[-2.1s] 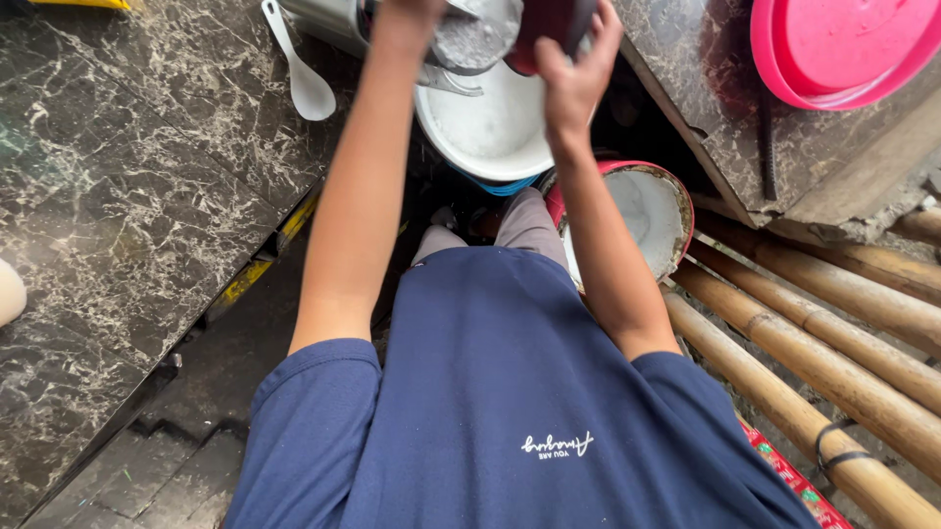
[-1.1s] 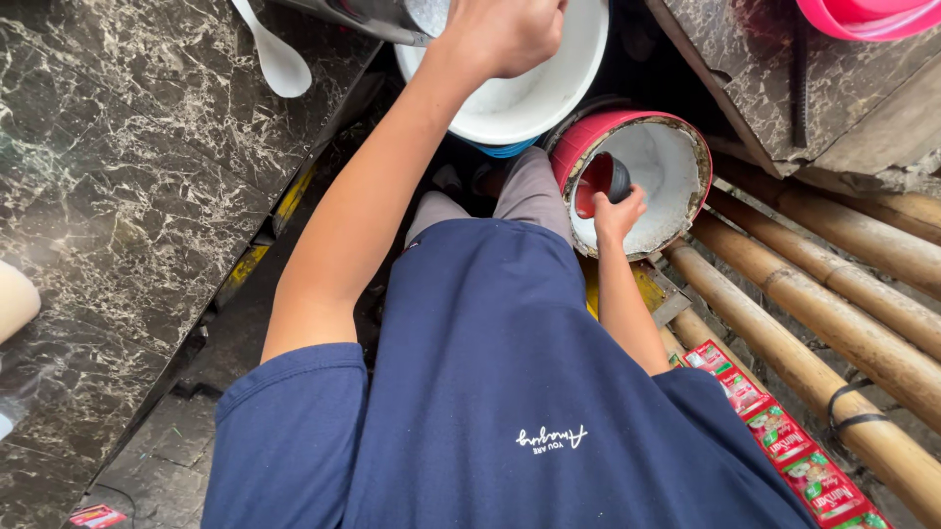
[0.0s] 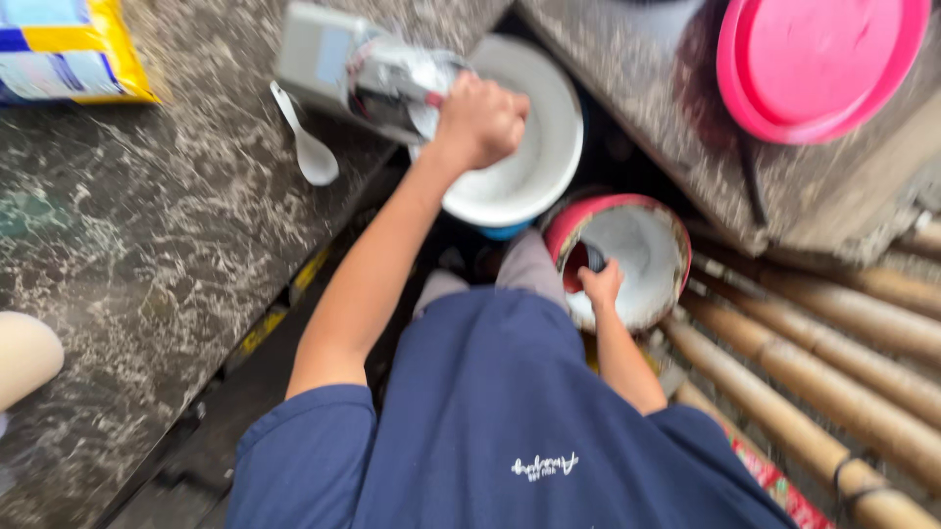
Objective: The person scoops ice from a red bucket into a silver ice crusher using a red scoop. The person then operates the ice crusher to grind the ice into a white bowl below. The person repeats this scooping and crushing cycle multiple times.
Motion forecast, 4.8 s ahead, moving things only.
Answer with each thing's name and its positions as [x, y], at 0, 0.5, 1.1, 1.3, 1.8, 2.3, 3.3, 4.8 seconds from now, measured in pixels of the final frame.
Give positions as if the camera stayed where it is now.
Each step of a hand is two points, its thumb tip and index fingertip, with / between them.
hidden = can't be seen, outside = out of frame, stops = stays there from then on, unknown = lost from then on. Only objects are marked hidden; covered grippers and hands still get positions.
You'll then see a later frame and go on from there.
ice crusher lever with red handle: [434, 98] [446, 101] [451, 99] [449, 94] [456, 82] [453, 106] [455, 105] [464, 110]
left hand: [513, 123]/[511, 125] [527, 123]/[524, 125] [523, 123]/[530, 129] [522, 118]/[527, 123] [530, 105]/[540, 101] [520, 135]/[524, 132] [518, 138]/[517, 140] [529, 137]/[525, 140]
right hand: [581, 266]/[609, 255] [582, 272]/[620, 258] [581, 271]/[619, 255] [579, 271]/[616, 255] [583, 271]/[616, 256] [580, 278]/[613, 263] [581, 278]/[617, 261] [593, 276]/[623, 267]

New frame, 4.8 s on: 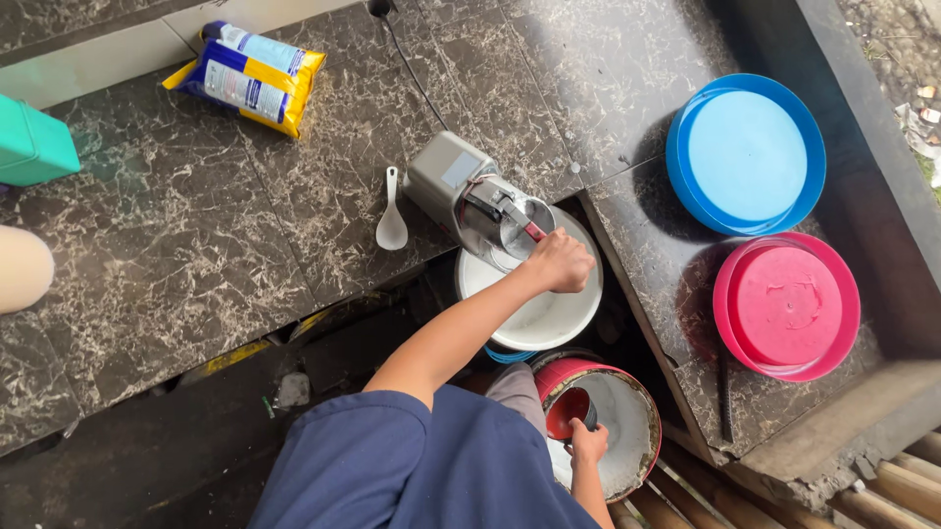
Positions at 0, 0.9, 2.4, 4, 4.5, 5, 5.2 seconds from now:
red and black scoop bowl: [570, 413] [571, 410] [603, 393] [609, 351] [576, 438] [553, 424] [544, 419]
ice crusher lever with red handle: [534, 231] [534, 226] [529, 220] hidden hidden [586, 276] [576, 269]
right hand: [570, 411]/[596, 415] [570, 409]/[597, 411] [602, 403]/[628, 404] [593, 377]/[627, 367] [571, 425]/[592, 446] unknown

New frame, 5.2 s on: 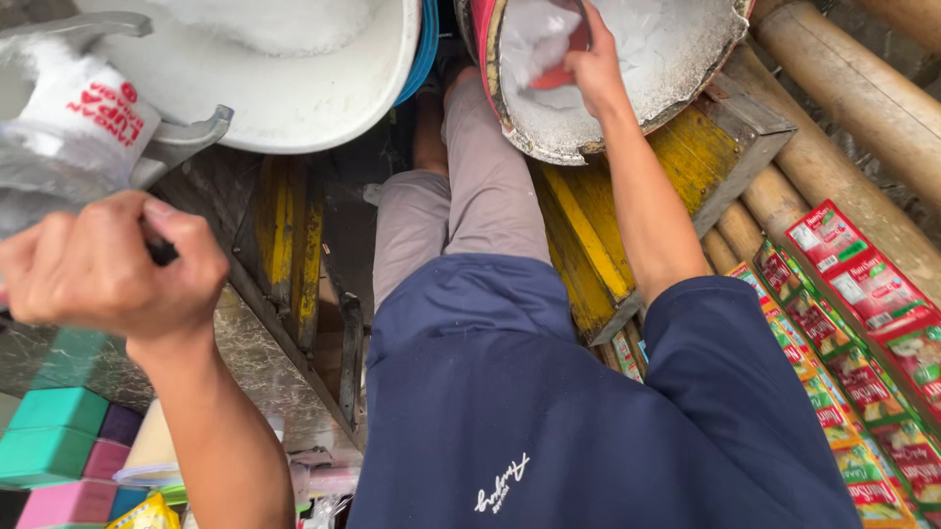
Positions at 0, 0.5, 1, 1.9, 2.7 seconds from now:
red and black scoop bowl: [556, 44] [627, 80] [631, 35] [595, 31] [584, 62]
ice crusher lever with red handle: [28, 277] outside outside hidden hidden
left hand: [145, 222]/[147, 218] [126, 194]/[128, 203] [110, 208]/[106, 209] [104, 223]/[113, 203] [109, 202]/[113, 194]
right hand: [570, 69]/[578, 11] [621, 121]/[628, 83] [612, 57]/[671, 23] [581, 56]/[625, 24] [587, 86]/[591, 54]

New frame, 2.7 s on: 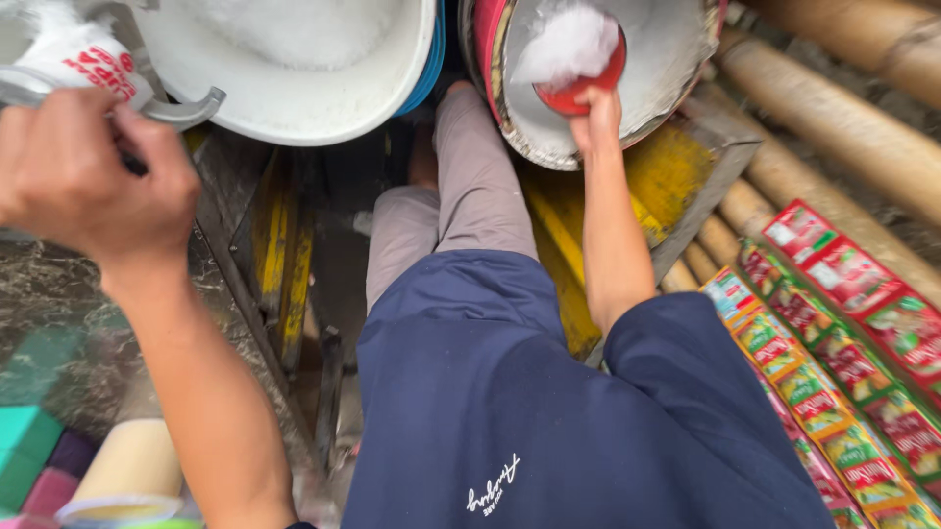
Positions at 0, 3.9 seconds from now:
red and black scoop bowl: [579, 66] [594, 138]
left hand: [116, 137]/[121, 129] [149, 265]/[152, 265]
right hand: [582, 88]/[586, 59] [587, 146]/[625, 133]

